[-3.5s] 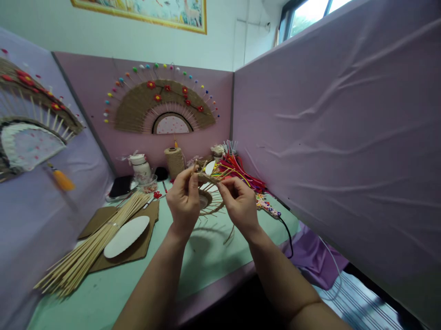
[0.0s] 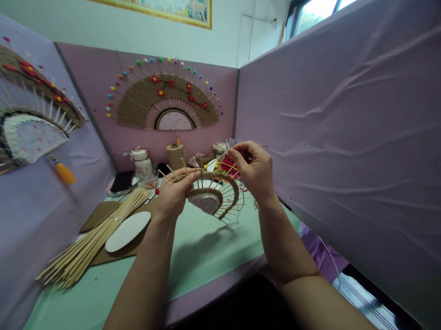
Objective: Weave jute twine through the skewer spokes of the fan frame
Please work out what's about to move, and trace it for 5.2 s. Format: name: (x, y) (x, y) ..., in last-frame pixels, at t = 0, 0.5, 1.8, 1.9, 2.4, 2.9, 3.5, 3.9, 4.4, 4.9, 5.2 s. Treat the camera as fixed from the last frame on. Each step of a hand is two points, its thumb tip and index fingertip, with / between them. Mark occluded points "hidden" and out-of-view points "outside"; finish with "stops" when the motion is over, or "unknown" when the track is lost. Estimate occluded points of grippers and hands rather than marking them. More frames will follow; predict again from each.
small skewer fan frame: (208, 193) (206, 193) (200, 191) (200, 191) (211, 189) (203, 199) (202, 199) (201, 199) (200, 198) (204, 200) (207, 201)
jute twine strand: (241, 188) (242, 216) (227, 216) (228, 215) (237, 211) (242, 216) stops
left hand: (200, 173)/(198, 171) (195, 170)/(194, 167) (172, 172)/(160, 156) (174, 171)/(165, 154) (172, 174)/(170, 165) (181, 191)/(185, 189) (174, 190)/(184, 186) (172, 190)/(181, 186) (170, 190)/(179, 185) (177, 192)/(178, 190) (181, 193)/(182, 192)
right hand: (232, 150)/(231, 153) (227, 174)/(228, 180) (215, 172)/(211, 172) (217, 172)/(212, 172) (217, 169)/(214, 172) (203, 181)/(201, 182) (208, 183)/(204, 179) (208, 184)/(206, 179) (202, 189)/(201, 184) (187, 193)/(190, 195) (192, 193)/(194, 196)

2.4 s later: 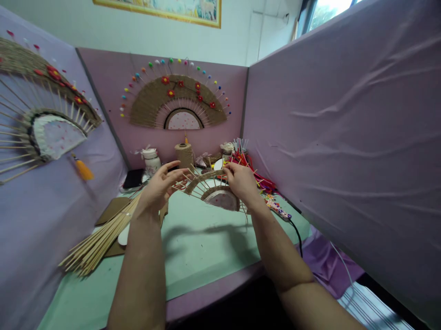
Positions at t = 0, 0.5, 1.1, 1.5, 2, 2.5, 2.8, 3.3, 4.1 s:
small skewer fan frame: (219, 189) (211, 199) (210, 198) (209, 198) (208, 197) (212, 199) (215, 200) (216, 199) (221, 200)
left hand: (182, 173)/(180, 164) (189, 190)/(194, 188) (183, 189)/(192, 185) (181, 188)/(190, 185) (179, 189)/(188, 184) (186, 191)/(187, 188) (190, 192)/(191, 191) (191, 192)/(192, 190) (188, 194)/(191, 187)
right hand: (225, 169)/(222, 171) (211, 181)/(209, 182) (216, 182)/(212, 178) (216, 183)/(214, 178) (211, 188)/(209, 183) (196, 192)/(198, 194) (200, 192)/(202, 195) (201, 194)/(202, 187) (185, 204)/(186, 187)

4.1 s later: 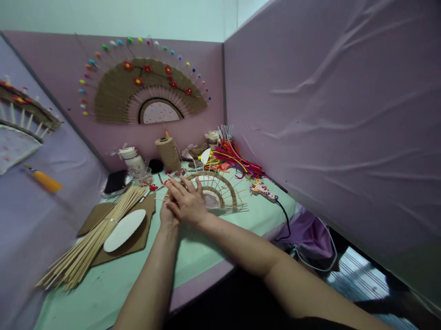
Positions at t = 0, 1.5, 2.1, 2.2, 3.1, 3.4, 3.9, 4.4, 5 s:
small skewer fan frame: (207, 192) (200, 191) (199, 191) (198, 191) (201, 192) (201, 191) (205, 193) (207, 196) (203, 201)
left hand: (172, 190)/(174, 183) (170, 188)/(173, 181) (168, 188)/(174, 184) (168, 188)/(175, 185) (167, 187)/(175, 183) (166, 188)/(173, 184) (170, 189)/(171, 187) (173, 195)/(164, 188) (192, 195)/(178, 186)
right hand: (167, 202)/(166, 184) (186, 187)/(191, 191) (198, 180)/(199, 173) (201, 177)/(203, 169) (209, 173)/(209, 173) (209, 173)/(208, 168) (211, 176)/(209, 176) (208, 179)/(208, 181) (205, 184)/(203, 184)

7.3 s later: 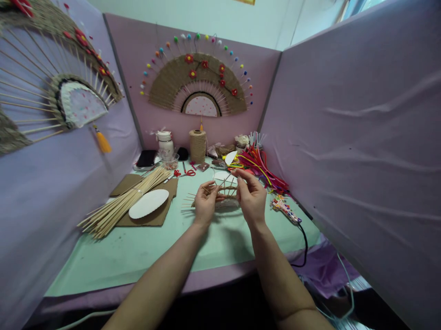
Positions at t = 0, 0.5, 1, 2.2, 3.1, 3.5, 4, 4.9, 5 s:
jute twine strand: (229, 180) (226, 182) (242, 188) (238, 186) (254, 214) (256, 215) (236, 182) (245, 190) (246, 191)
left hand: (220, 185)/(213, 183) (219, 186)/(213, 185) (216, 184)/(210, 184) (211, 181)/(209, 184) (226, 183)/(211, 162) (225, 184)/(216, 167) (226, 185)/(219, 172) (229, 185)/(218, 170) (230, 185)/(216, 168)
right hand: (238, 178)/(235, 170) (226, 181)/(224, 165) (245, 188)/(245, 190) (236, 184)/(239, 179) (232, 183)/(229, 182) (237, 186)/(239, 180) (244, 176)/(239, 168) (247, 189)/(247, 190) (247, 189)/(251, 189)

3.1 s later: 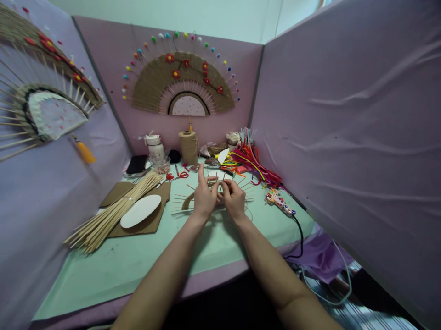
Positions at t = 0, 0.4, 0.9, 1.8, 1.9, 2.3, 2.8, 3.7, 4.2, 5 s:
jute twine strand: (248, 212) (250, 213) (226, 182) (238, 189) (238, 189) (239, 188) (237, 186) (244, 177) (247, 193) (243, 188)
left hand: (218, 183)/(201, 163) (217, 184)/(207, 168) (218, 185)/(210, 173) (221, 185)/(208, 171) (222, 185)/(207, 169) (223, 186)/(210, 170) (227, 185)/(218, 168) (229, 183)/(217, 168) (229, 183)/(218, 169) (225, 183)/(217, 170)
right hand: (223, 183)/(221, 182) (229, 186)/(230, 179) (234, 175)/(229, 168) (239, 187)/(240, 189) (240, 187)/(243, 187) (239, 187)/(239, 188) (239, 185)/(238, 186) (250, 174)/(246, 175) (247, 190)/(249, 189) (246, 188)/(243, 187)

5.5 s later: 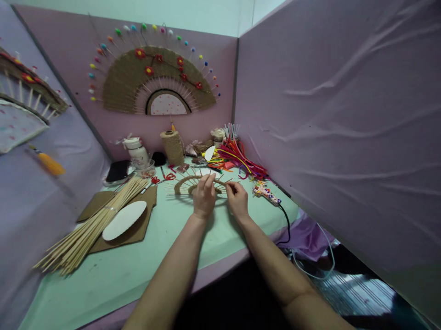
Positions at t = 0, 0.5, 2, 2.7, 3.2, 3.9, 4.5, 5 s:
small skewer fan frame: (203, 187) (200, 189) (204, 186) (201, 163) (189, 170) (181, 183) (182, 179) (182, 179)
jute twine strand: (226, 187) (223, 187) (230, 194) (216, 184) (204, 181) (197, 160) (194, 141) (201, 145)
left hand: (210, 184)/(214, 173) (215, 186)/(215, 169) (212, 183)/(210, 180) (189, 143)/(175, 133) (175, 150)/(160, 132) (185, 153)/(159, 125) (196, 155)/(177, 134) (197, 156)/(182, 138)
right hand: (228, 185)/(225, 185) (226, 186)/(223, 187) (234, 184)/(236, 186) (223, 146)/(222, 149) (203, 142)/(207, 147) (197, 155)/(200, 158) (202, 125)/(203, 124) (220, 131)/(218, 128)

